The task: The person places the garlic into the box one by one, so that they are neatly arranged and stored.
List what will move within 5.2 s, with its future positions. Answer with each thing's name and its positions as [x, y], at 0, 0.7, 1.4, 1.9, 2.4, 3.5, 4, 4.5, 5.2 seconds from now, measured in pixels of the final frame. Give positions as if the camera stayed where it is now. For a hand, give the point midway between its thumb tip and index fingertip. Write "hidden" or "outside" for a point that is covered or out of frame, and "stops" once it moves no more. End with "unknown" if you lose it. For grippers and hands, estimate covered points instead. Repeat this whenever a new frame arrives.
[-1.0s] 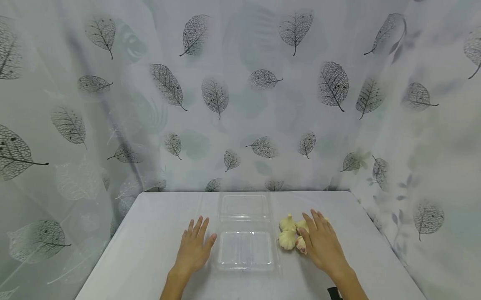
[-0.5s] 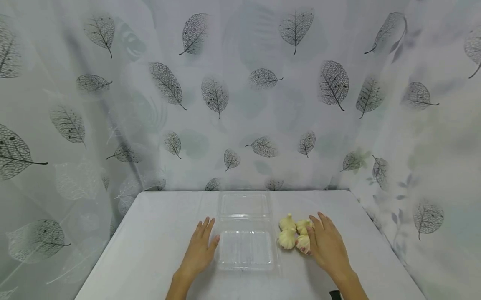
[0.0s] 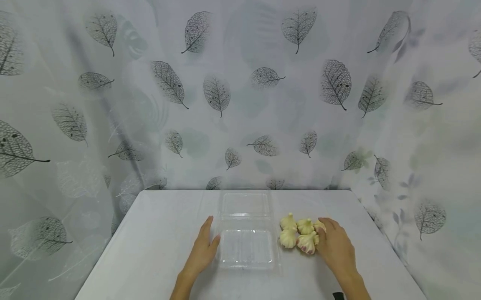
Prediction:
white garlic bulb: hidden [321, 243] [321, 244] [323, 243] [326, 237] [315, 222] [303, 220] [293, 219] [279, 221]
right hand: [322, 225] [330, 231] [332, 234] [334, 235] [338, 231] [326, 216] [314, 214] [302, 214] [288, 215]

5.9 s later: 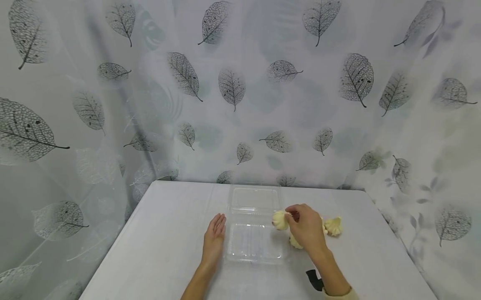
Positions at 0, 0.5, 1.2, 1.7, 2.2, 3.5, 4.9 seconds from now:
white garlic bulb: [280, 220] [275, 222] [274, 226] [273, 229] stops
right hand: [289, 215] [282, 217] [280, 220] [279, 223] [281, 224] [295, 222] [306, 233]

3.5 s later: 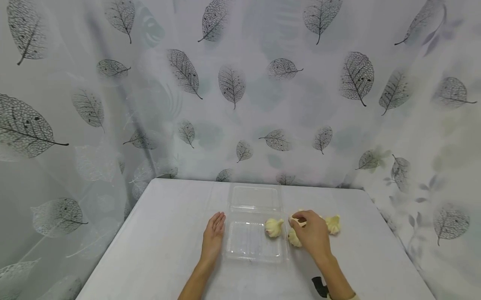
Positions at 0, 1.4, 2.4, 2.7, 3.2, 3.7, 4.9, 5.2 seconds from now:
white garlic bulb: [294, 238] [296, 237] [299, 232] [301, 229] [299, 223] [296, 221] [274, 221] [270, 221]
right hand: [294, 220] [305, 231] [308, 227] [310, 224] [310, 221] [307, 218] [284, 217] [279, 217]

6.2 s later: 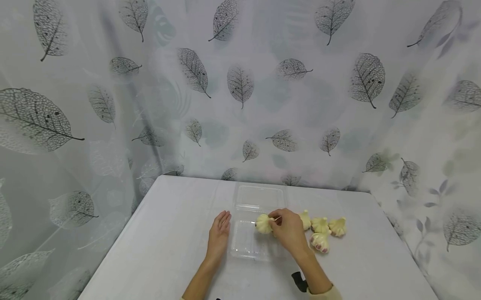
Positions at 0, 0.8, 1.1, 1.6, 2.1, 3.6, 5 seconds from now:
right hand: [272, 220] [269, 219] [270, 219] [271, 218] [275, 217] [314, 222] [329, 233]

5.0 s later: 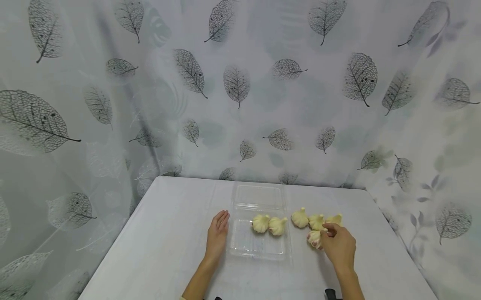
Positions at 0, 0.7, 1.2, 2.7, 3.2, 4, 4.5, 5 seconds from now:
purple-streaked garlic bulb: [315, 239] [314, 235] [311, 231] [285, 221] [274, 222] [261, 222] [255, 224] [248, 223]
right hand: [325, 229] [324, 227] [321, 224] [293, 213] [281, 213] [268, 214] [260, 215] [253, 215]

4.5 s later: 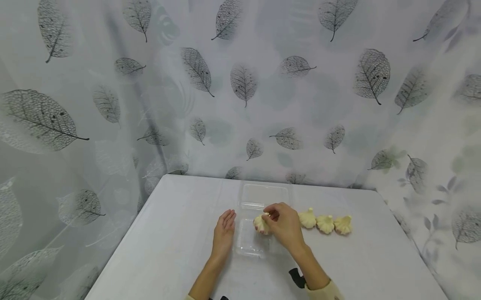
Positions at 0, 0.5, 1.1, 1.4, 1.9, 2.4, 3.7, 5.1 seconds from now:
purple-streaked garlic bulb: [262, 224] [254, 224] [248, 221] stops
right hand: [266, 216] [259, 216] [253, 214] [252, 215] [253, 215] [256, 215] [285, 212] [334, 210]

